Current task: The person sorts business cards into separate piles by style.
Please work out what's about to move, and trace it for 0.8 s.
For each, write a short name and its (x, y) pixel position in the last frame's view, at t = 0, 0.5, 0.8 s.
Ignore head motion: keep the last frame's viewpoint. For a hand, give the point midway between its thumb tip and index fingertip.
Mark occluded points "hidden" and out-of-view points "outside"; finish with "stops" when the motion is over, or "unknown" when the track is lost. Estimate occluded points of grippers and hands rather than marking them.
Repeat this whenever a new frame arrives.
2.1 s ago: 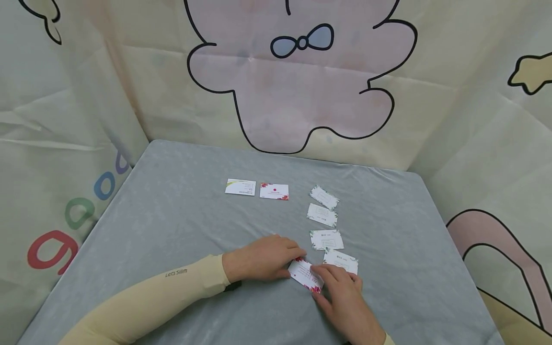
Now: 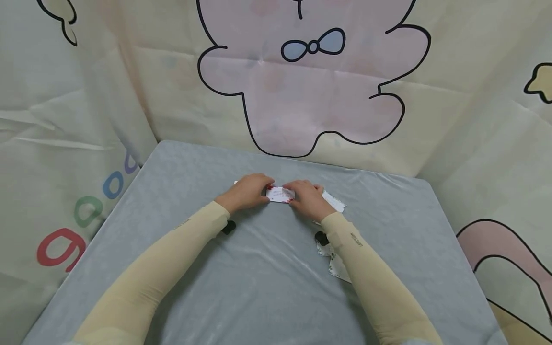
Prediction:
left hand: (275, 192) (292, 192) (324, 197)
right hand: (289, 195) (311, 196) (342, 202)

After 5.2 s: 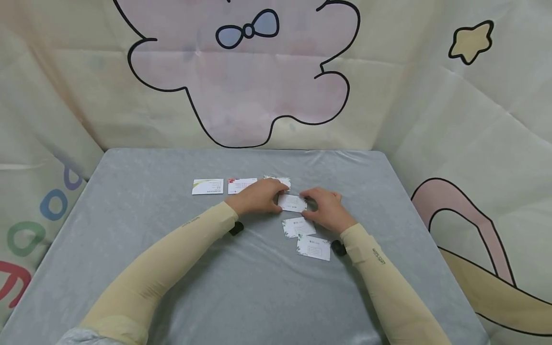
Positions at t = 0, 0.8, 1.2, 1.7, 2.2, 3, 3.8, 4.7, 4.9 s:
white business card with green leaves: (293, 203) (275, 181) (276, 182) (275, 182) (275, 182) (275, 182) (275, 182) hidden hidden
white business card with green leaves: (299, 227) (299, 227) (299, 227) (299, 227) (299, 227) (297, 226) (283, 208) (275, 182) (275, 182)
left hand: (288, 200) (271, 179) (272, 179) (276, 193) (294, 228) (290, 227) (276, 207) (270, 179) (270, 179)
right hand: (305, 205) (286, 181) (287, 182) (294, 195) (310, 226) (310, 227) (297, 209) (288, 183) (288, 183)

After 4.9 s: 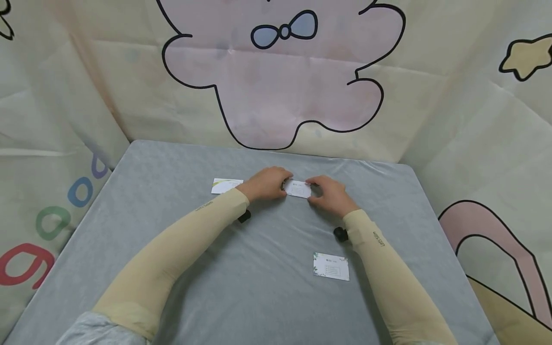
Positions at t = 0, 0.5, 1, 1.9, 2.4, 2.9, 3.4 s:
white business card with green leaves: (331, 266) (331, 266) (331, 266) (332, 267) (327, 262) (303, 214) (297, 191)
left hand: (293, 185) (293, 187) (304, 208) (326, 266) (319, 259) (297, 210) (291, 188)
right hand: (311, 191) (311, 192) (324, 210) (346, 272) (342, 267) (317, 217) (309, 192)

